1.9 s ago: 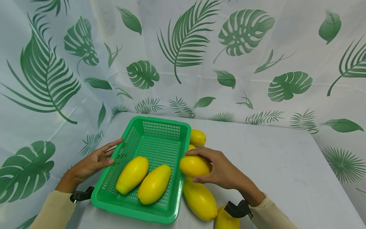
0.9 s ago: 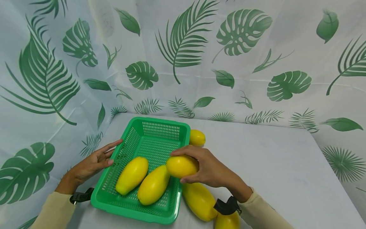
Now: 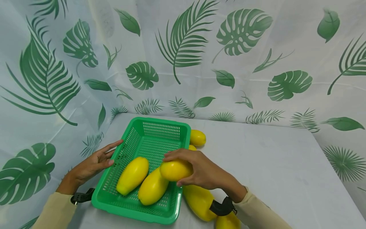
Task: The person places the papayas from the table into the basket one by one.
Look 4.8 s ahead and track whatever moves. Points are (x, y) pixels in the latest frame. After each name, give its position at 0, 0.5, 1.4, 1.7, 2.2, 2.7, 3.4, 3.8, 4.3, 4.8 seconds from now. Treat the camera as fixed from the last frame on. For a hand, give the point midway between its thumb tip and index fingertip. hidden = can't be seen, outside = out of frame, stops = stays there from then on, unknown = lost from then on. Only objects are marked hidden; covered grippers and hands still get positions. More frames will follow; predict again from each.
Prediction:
yellow papaya: (176, 170) (171, 173) (163, 180) (165, 188) (163, 194) stops
right hand: (175, 173) (171, 175) (166, 182) (169, 178) (176, 175) (185, 174) (192, 178) (197, 179) (197, 185) (197, 188)

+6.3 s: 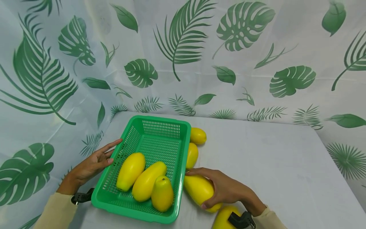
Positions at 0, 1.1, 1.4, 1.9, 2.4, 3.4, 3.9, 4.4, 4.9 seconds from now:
yellow papaya: (203, 192) (209, 178) (207, 174) (198, 166) (193, 159) (184, 153) (178, 154) (175, 154) (171, 152)
right hand: (200, 189) (208, 173) (205, 169) (198, 161) (193, 154) (183, 146) (177, 146) (174, 146) (170, 144)

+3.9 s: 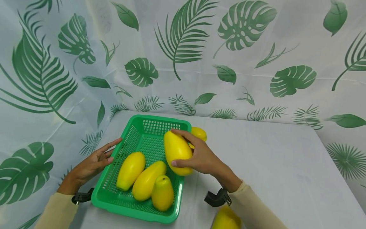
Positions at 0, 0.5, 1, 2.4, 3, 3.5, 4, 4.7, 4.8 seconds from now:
yellow papaya: (179, 153) (175, 154) (171, 152) (169, 148) stops
right hand: (178, 145) (174, 146) (171, 144) (171, 146) (182, 149) (185, 158) (193, 167) (204, 187) (205, 188)

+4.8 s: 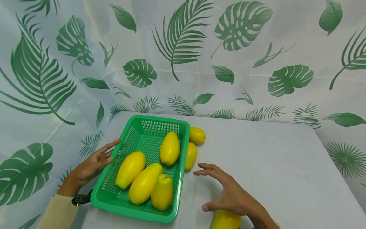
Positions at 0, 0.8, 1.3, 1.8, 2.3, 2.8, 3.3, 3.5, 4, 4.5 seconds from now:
yellow papaya: (226, 219) (226, 219) (226, 219) (226, 219) (224, 218) (221, 216) (219, 208) (219, 204) (216, 192) (213, 184)
right hand: (203, 188) (209, 201) (212, 209) (216, 214) (222, 219) (220, 220) (219, 208) (219, 204) (215, 192) (212, 184)

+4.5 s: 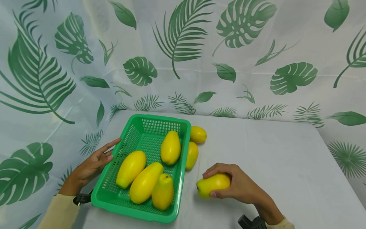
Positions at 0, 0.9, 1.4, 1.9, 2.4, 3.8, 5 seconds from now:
yellow papaya: (214, 184) (203, 172) (196, 166) (190, 162) (184, 159) (171, 148) (162, 144)
right hand: (213, 184) (202, 171) (195, 165) (189, 162) (182, 158) (171, 147) (161, 144)

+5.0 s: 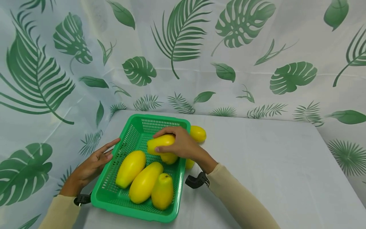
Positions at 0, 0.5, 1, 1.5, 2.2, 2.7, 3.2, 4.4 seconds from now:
yellow papaya: (162, 144) (158, 142) (156, 141) (151, 155) stops
right hand: (161, 144) (157, 141) (155, 140) (161, 135) (181, 121) (188, 119) (192, 120) (198, 125)

